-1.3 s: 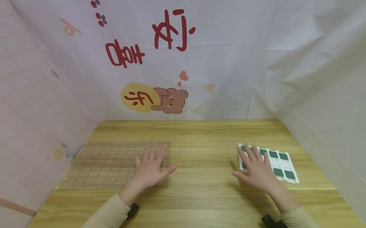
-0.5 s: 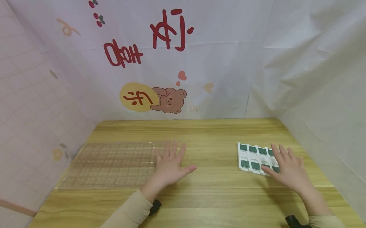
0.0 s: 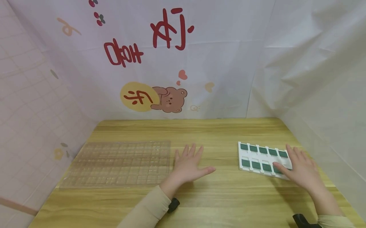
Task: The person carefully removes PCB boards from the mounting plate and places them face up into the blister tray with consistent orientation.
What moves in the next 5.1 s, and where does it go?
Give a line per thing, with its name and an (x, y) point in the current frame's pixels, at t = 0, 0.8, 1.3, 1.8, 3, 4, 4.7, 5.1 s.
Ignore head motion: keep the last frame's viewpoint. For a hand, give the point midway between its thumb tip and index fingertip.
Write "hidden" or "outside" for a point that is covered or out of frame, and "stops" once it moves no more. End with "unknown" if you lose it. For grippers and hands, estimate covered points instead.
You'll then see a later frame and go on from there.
white mounting plate: (267, 160) (267, 160) (267, 160) (267, 160) (262, 161) (248, 159) (238, 158) (232, 158)
small green PCB board: (244, 147) (244, 147) (244, 147) (244, 147) (239, 147) (227, 147) (217, 146) (211, 146)
small green PCB board: (246, 163) (246, 163) (246, 163) (246, 163) (241, 163) (227, 163) (217, 163) (212, 163)
left hand: (209, 157) (228, 158) (232, 154) (238, 152) (236, 155) (223, 154) (213, 154) (208, 155)
right hand: (283, 154) (293, 153) stops

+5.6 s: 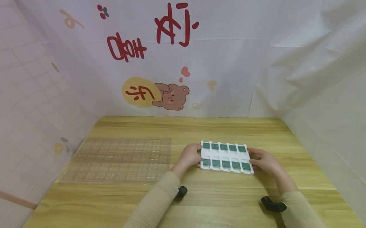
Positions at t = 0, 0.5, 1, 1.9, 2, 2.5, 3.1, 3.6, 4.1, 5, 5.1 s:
white mounting plate: (226, 156) (218, 156) (212, 156) (206, 156) stops
small green PCB board: (206, 146) (198, 146) (193, 146) (186, 147) stops
small green PCB board: (206, 162) (199, 162) (193, 163) (186, 164) stops
left hand: (202, 154) (194, 154) (189, 155) (182, 156) (181, 156) (180, 155) (183, 146) (185, 146) stops
right hand: (249, 157) (241, 156) (235, 156) (228, 155) (228, 155) (228, 152) (225, 149) stops

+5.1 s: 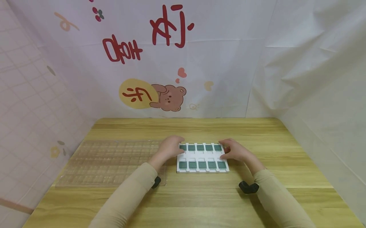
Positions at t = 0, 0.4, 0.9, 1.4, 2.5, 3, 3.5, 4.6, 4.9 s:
small green PCB board: (182, 148) (182, 148) (183, 148) (183, 147) (182, 146) (180, 146) (176, 145) (152, 140) (146, 141)
left hand: (184, 147) (184, 147) (183, 149) (183, 150) (184, 148) (182, 147) (178, 147) (152, 142) (148, 142)

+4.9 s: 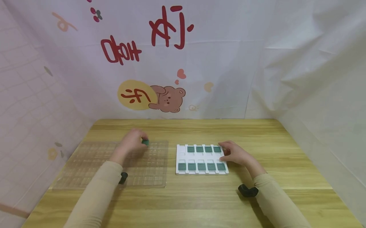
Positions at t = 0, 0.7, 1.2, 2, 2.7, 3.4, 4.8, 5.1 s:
left hand: (147, 144) (143, 147) (145, 147) (149, 144) (162, 142) (178, 153) (182, 171) (182, 170)

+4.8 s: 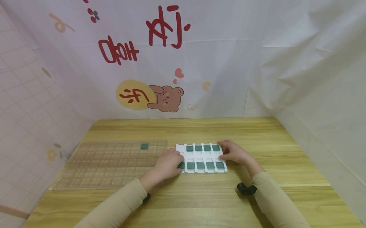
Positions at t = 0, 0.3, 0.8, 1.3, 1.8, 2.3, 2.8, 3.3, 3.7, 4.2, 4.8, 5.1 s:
small green PCB board: (181, 165) (181, 165) (181, 165) (180, 162) (176, 152) (168, 145) (157, 143) (153, 142) (153, 143) stops
left hand: (181, 169) (181, 169) (181, 169) (181, 164) (177, 154) (169, 148) (158, 145) (154, 143) (153, 145) stops

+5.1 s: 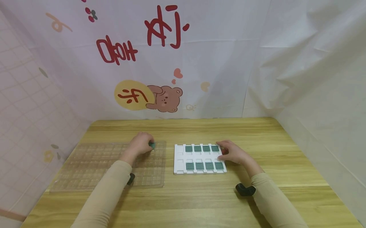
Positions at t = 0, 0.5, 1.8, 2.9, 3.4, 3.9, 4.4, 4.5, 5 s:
left hand: (152, 147) (154, 145) (174, 140) (188, 145) (190, 146) stops

